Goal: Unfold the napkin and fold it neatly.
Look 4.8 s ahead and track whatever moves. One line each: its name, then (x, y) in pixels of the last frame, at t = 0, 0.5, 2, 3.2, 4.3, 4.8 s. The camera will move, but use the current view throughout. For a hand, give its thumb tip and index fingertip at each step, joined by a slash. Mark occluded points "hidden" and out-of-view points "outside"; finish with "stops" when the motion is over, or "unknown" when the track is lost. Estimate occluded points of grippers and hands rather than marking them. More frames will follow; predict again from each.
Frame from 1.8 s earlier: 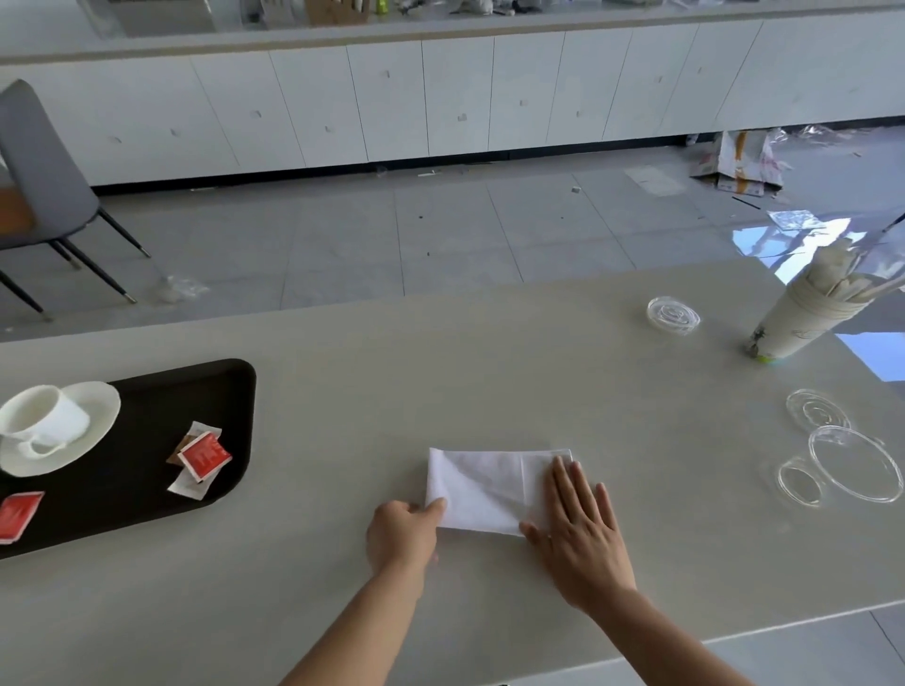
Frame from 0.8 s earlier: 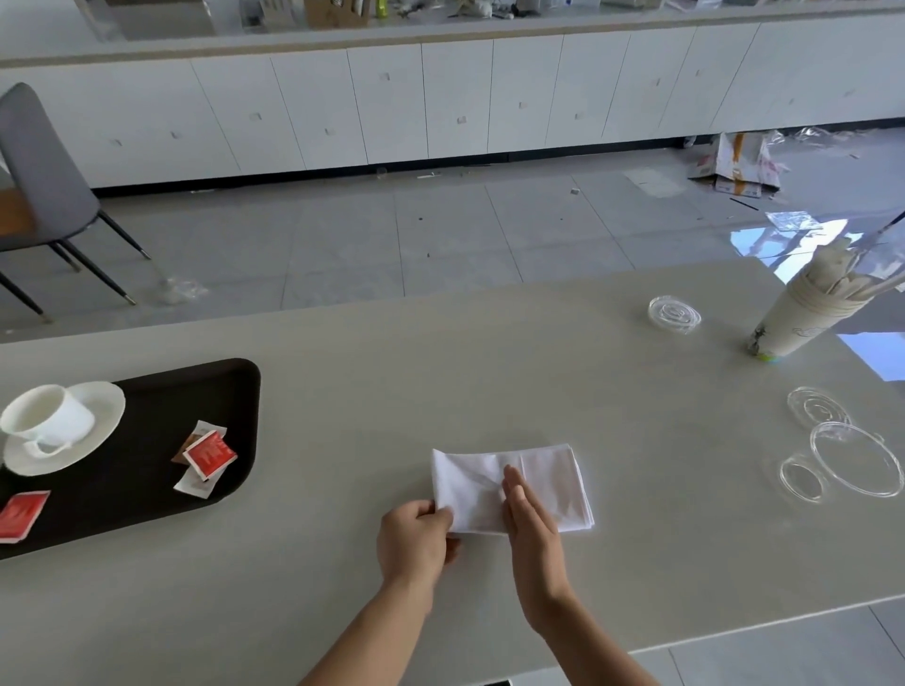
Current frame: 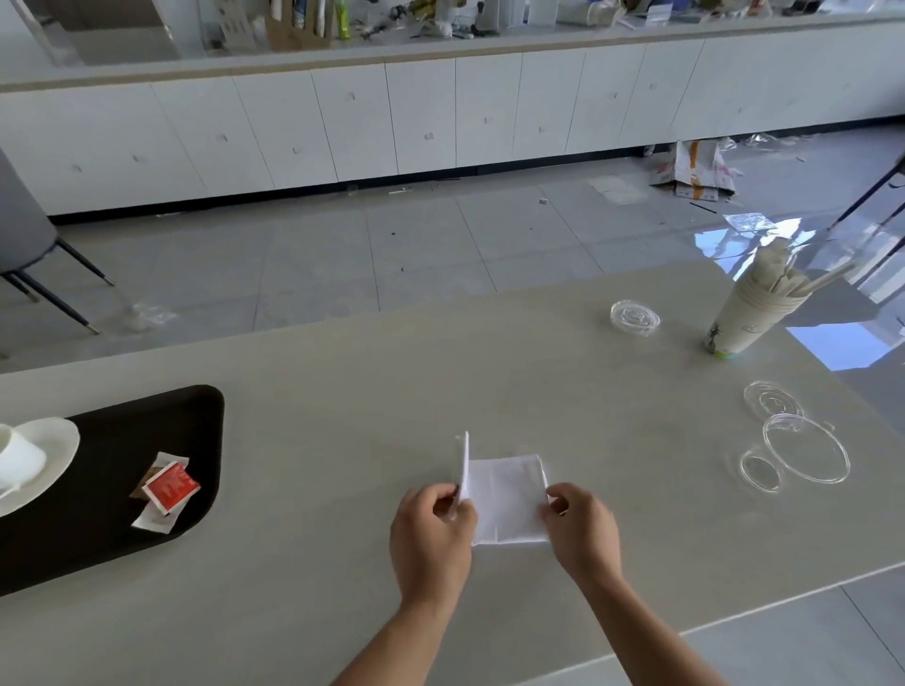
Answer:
white cloth napkin: (498, 498) (508, 483) (512, 486) (502, 495) (505, 485) (467, 469)
left hand: (465, 506)/(466, 495) (521, 513)/(530, 504) (530, 513)/(504, 468) (517, 536)/(478, 482) (482, 501)/(482, 466) (453, 470)/(439, 451)
right hand: (550, 509)/(545, 498) (555, 504)/(550, 521) (515, 487)/(524, 443) (514, 490)/(527, 445) (526, 485)/(533, 443) (500, 478)/(501, 478)

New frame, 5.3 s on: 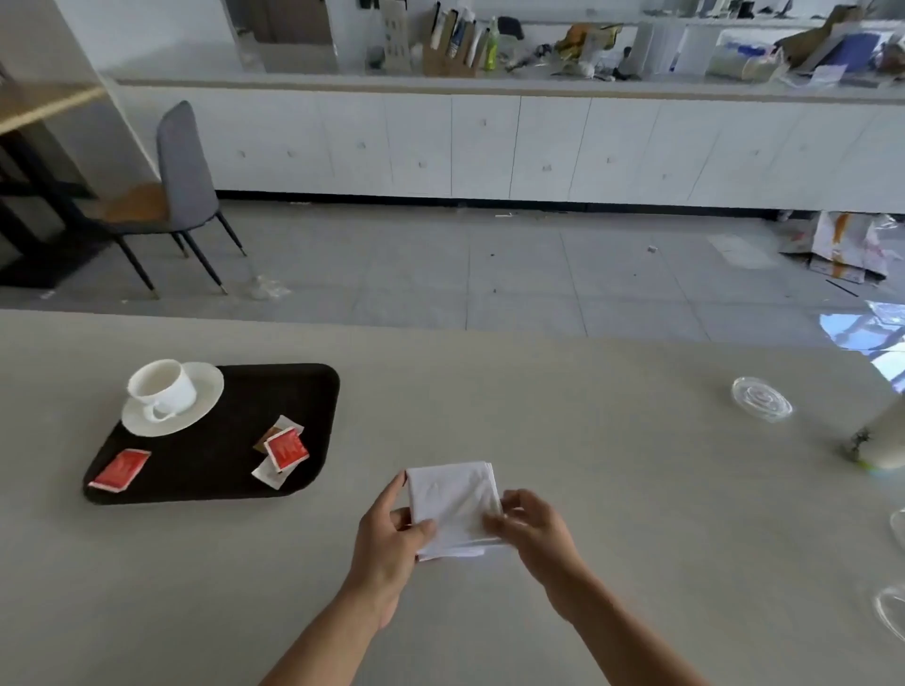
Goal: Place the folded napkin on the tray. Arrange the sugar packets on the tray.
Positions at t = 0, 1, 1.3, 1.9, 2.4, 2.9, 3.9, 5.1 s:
white cloth napkin: (454, 508) (240, 456) (244, 424) (268, 387) (276, 383) (266, 394) (258, 396) (258, 396)
red sugar packet: (120, 470) (120, 470) (120, 470) (120, 470) (120, 470) (120, 470) (120, 470) (162, 461)
left hand: (436, 530)/(409, 473) (203, 460)/(196, 430) (198, 441)/(206, 406) (234, 398)/(238, 380) (243, 399)/(251, 382) (236, 404)/(243, 389) (195, 465)/(213, 434) (149, 490)/(170, 465)
right hand: (484, 520)/(495, 520) (268, 475)/(285, 465) (264, 443)/(283, 433) (285, 400)/(294, 387) (297, 396)/(302, 387) (289, 408)/(293, 399) (285, 403)/(293, 401) (252, 464)/(271, 442)

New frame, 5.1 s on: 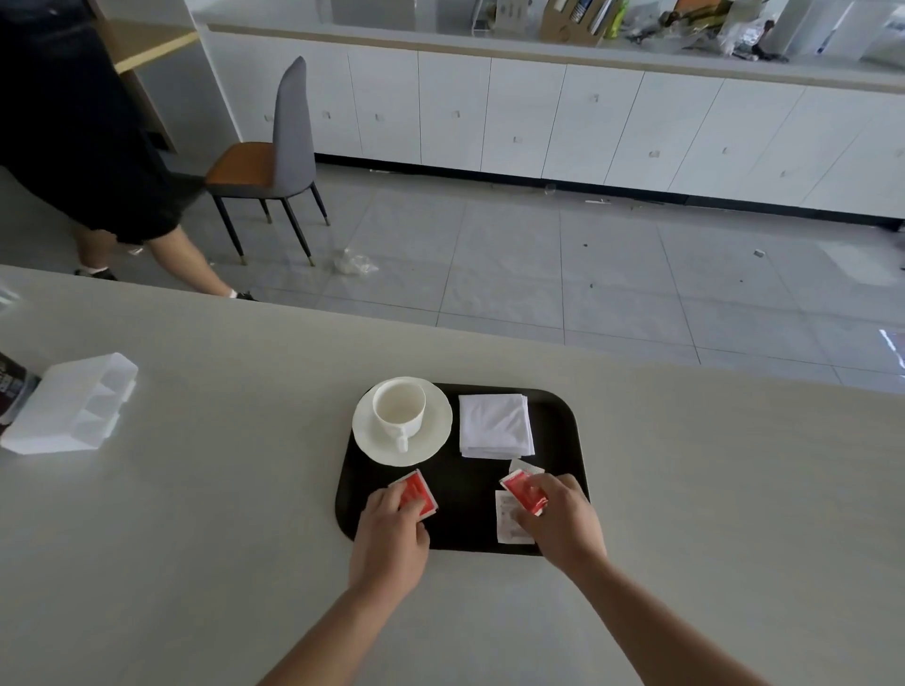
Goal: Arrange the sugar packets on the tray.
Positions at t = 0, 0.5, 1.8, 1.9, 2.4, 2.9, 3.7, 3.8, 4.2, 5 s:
red sugar packet: (416, 495) (436, 507) hidden hidden (438, 523) stops
red sugar packet: (525, 489) (454, 494) (433, 495) stops
brown sugar packet: (525, 471) (525, 471) (520, 485) (519, 483) (515, 488) (509, 491) (503, 501) (507, 500) (511, 502) (526, 513)
left hand: (415, 530)/(427, 502) (431, 537)/(447, 501) (482, 534)/(497, 509) (490, 532)/(501, 507) (505, 529)/(508, 508) (528, 523)/(508, 503) (487, 506)/(500, 490) (491, 503)/(499, 487) (471, 521)/(487, 502) (494, 527)/(501, 511)
right hand: (515, 511)/(525, 485) (471, 525)/(461, 513) (534, 488)/(530, 461) (534, 491)/(532, 458) (527, 489)/(519, 484) (536, 497)/(517, 495) (522, 494)/(521, 476) (519, 501)/(518, 481) (534, 501)/(530, 500) (530, 519)/(531, 501)

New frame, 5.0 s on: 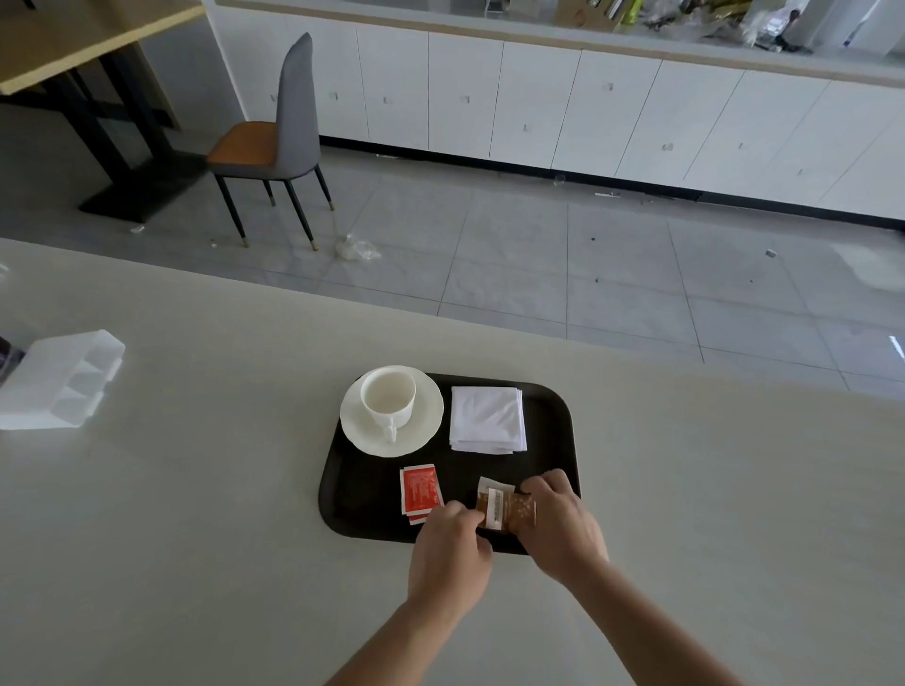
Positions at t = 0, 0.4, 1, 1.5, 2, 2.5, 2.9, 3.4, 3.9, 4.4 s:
red sugar packet: (420, 489) (421, 490) (431, 495) (434, 498) (448, 505) (449, 507) (457, 510) (451, 504) (453, 507) (453, 512)
brown sugar packet: (513, 511) (500, 502) (477, 499) (475, 500) (481, 504) (482, 510) (492, 513) stops
white-backed sugar packet: (492, 499) (486, 512) (466, 516) (465, 517) hidden hidden hidden hidden hidden hidden
left hand: (479, 524)/(488, 507) (408, 499)/(408, 475) (420, 487)/(410, 456) (418, 488)/(415, 467) (437, 491)/(430, 468) (421, 493)/(424, 461) (447, 510)/(436, 465) (457, 514)/(440, 467) (446, 501)/(438, 464) (427, 498)/(430, 464)
right hand: (517, 517)/(520, 498) (518, 502)/(525, 504) (487, 492)/(496, 491) (482, 508)/(486, 481) (495, 494)/(496, 497) (492, 502)/(502, 497) (502, 505)/(510, 478) (491, 518)/(497, 473) (459, 498)/(463, 471) (488, 493)/(498, 457)

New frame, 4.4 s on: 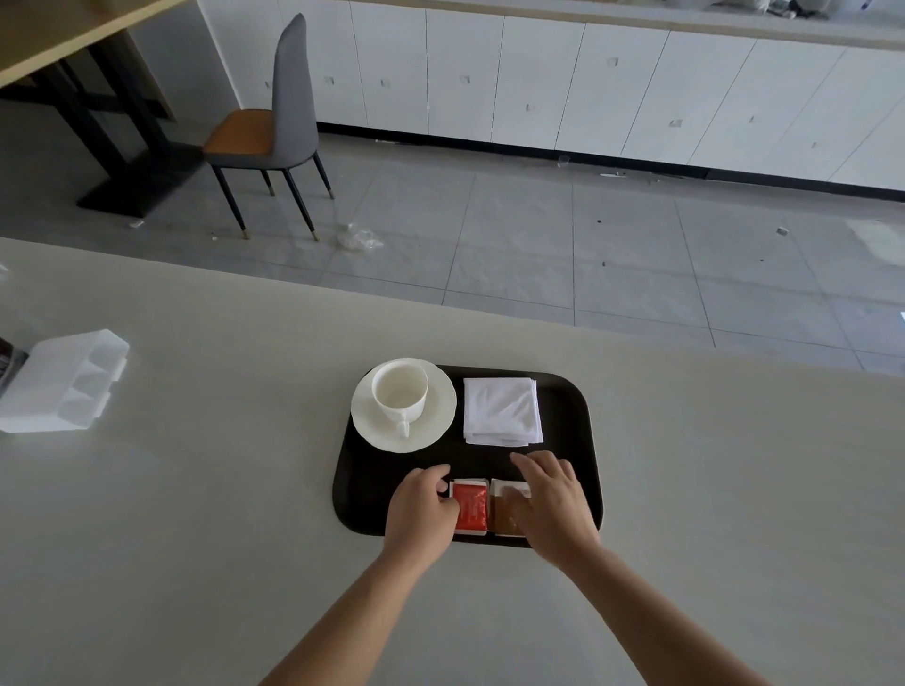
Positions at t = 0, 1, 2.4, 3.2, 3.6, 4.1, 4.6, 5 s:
red sugar packet: (470, 506) (470, 506) (462, 504) (424, 506) stops
left hand: (444, 493)/(445, 458) (465, 497)/(456, 463) (452, 495)/(447, 474) (416, 492)/(406, 472) (415, 504)/(406, 480) (424, 507)/(417, 473) (423, 511)/(416, 481) (432, 513)/(422, 469)
right hand: (505, 486)/(514, 450) (517, 499)/(521, 463) (522, 506)/(526, 473) (465, 502)/(469, 476) (471, 494)/(467, 472) (463, 531)/(471, 514) (461, 513)/(467, 481) (473, 491)/(482, 465)

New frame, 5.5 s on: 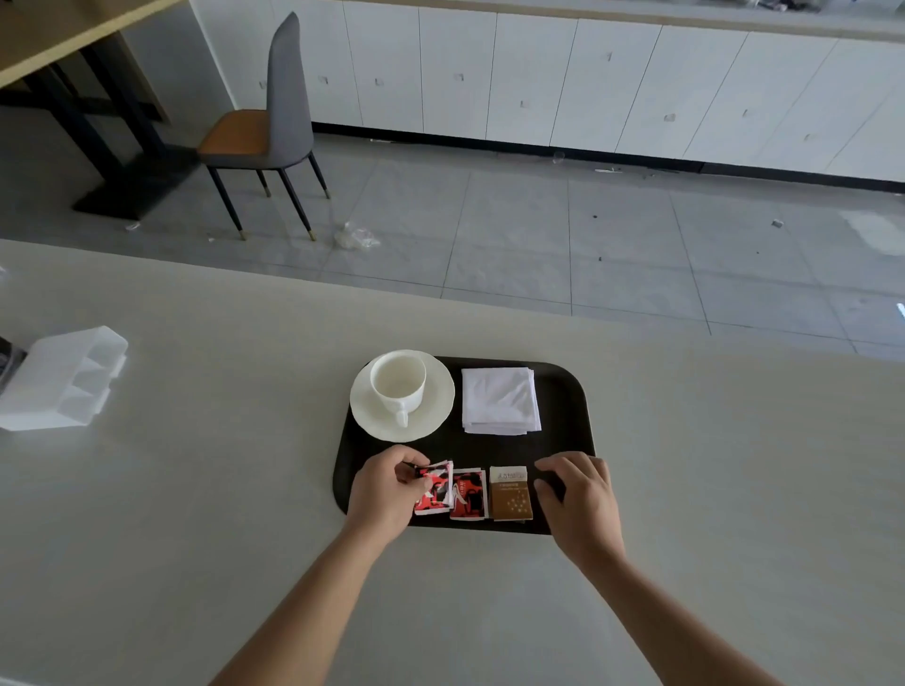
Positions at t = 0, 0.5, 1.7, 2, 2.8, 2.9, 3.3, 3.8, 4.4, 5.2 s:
red sugar packet: (434, 487) (462, 494) (495, 496) (502, 497) stops
brown sugar packet: (511, 495) (510, 494) (532, 500) (539, 501) stops
left hand: (429, 480)/(429, 466) (456, 478)/(444, 453) (486, 475)/(478, 451) (493, 476)/(485, 452) (499, 488)/(486, 455) (500, 488)/(485, 455) (500, 486)/(490, 457) (499, 491)/(485, 461) (492, 493)/(483, 459) (491, 495)/(483, 461)
right hand: (543, 485)/(541, 470) (527, 485)/(533, 468) (545, 481)/(534, 467) (550, 481)/(541, 468) (532, 505)/(526, 459) (530, 504)/(527, 452) (527, 515)/(526, 461) (551, 495)/(557, 449) (563, 520)/(557, 487) (568, 531)/(559, 503)

